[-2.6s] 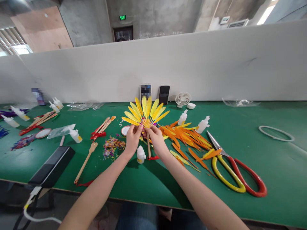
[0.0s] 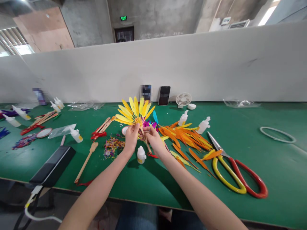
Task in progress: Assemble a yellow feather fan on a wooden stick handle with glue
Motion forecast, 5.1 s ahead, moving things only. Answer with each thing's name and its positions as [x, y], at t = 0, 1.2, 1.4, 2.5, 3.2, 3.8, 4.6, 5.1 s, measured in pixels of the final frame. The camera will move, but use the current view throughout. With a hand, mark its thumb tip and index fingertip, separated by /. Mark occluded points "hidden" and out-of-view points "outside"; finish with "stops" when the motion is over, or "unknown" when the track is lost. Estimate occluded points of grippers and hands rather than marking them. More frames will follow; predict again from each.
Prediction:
yellow feather fan on wooden handle: [138, 118] [145, 118] stops
left hand: [140, 122]/[139, 127] [146, 128]/[148, 129] [146, 128]/[148, 129] [146, 127]/[146, 129] [146, 126]/[147, 128] [145, 126]/[145, 129] [148, 127]/[147, 127] [148, 127]/[147, 127]
right hand: [144, 134]/[144, 130] [154, 119]/[157, 126] [154, 120]/[157, 127] [151, 121]/[153, 128] [147, 123]/[152, 129] [147, 124]/[150, 129] stops

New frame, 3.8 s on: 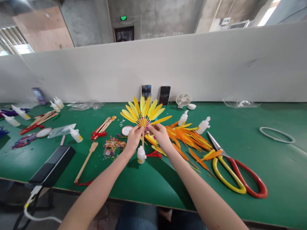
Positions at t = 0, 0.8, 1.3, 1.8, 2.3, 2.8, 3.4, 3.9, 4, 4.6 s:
right hand: [147, 124]/[150, 129] [147, 123]/[150, 128] [148, 124]/[150, 129] [148, 124]/[149, 128] [148, 124]/[149, 129] [150, 124]/[149, 126] [151, 121]/[143, 125] [150, 121]/[144, 124] stops

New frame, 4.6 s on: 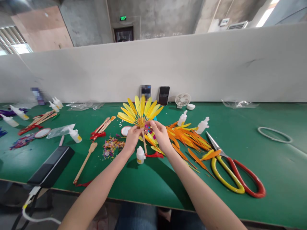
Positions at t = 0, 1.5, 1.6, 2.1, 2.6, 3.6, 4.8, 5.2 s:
yellow feather fan on wooden handle: [141, 118] [140, 117] [140, 117] [141, 117] [134, 115] [138, 116] stops
left hand: [145, 126]/[146, 126] [144, 128]/[146, 126] [144, 127]/[146, 126] [145, 127]/[146, 125] [141, 125]/[142, 124] [132, 121]/[132, 124] [135, 120]/[135, 124] [137, 121]/[137, 128]
right hand: [151, 120]/[146, 124] [149, 121]/[145, 125] [149, 121]/[145, 124] [150, 121]/[146, 124] [139, 129]/[141, 132] [138, 132]/[139, 136] [137, 133]/[138, 136] [136, 133]/[137, 137]

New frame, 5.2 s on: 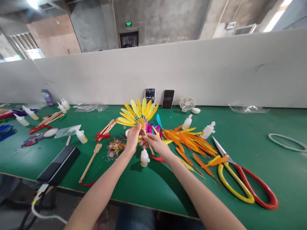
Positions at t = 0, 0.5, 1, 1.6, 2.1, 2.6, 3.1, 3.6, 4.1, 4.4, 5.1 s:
yellow feather fan on wooden handle: [141, 118] [140, 118] [139, 118] [137, 119] [146, 115] [145, 116] [144, 116] [138, 114] stops
left hand: [142, 124]/[142, 131] [141, 123]/[147, 129] [142, 123]/[148, 129] [144, 123]/[148, 129] [148, 127]/[149, 129] [148, 127]/[150, 128] [149, 128]/[151, 130] [142, 124]/[144, 124] [138, 121]/[140, 123] unknown
right hand: [141, 136]/[142, 139] [140, 136]/[141, 139] [140, 137]/[140, 139] [140, 138]/[137, 137] [147, 130]/[149, 138] [145, 131]/[144, 136] [146, 132]/[144, 136] [153, 130]/[155, 133] [165, 123]/[166, 129] [163, 129]/[165, 132] [165, 135]/[170, 140]

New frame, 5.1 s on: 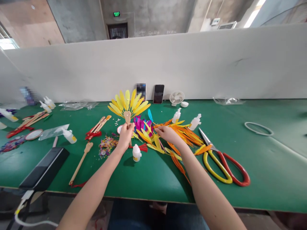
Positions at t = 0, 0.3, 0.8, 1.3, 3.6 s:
yellow feather fan on wooden handle: [127, 112] [127, 112] [137, 113] [138, 115] [153, 100]
left hand: [135, 123]/[133, 126] [136, 124]/[133, 127] [144, 127]/[141, 129] [147, 127]/[142, 131] unknown
right hand: [155, 130]/[160, 134] [148, 137]/[149, 138] [146, 127]/[148, 131] [144, 130]/[143, 132] [144, 127]/[145, 130]

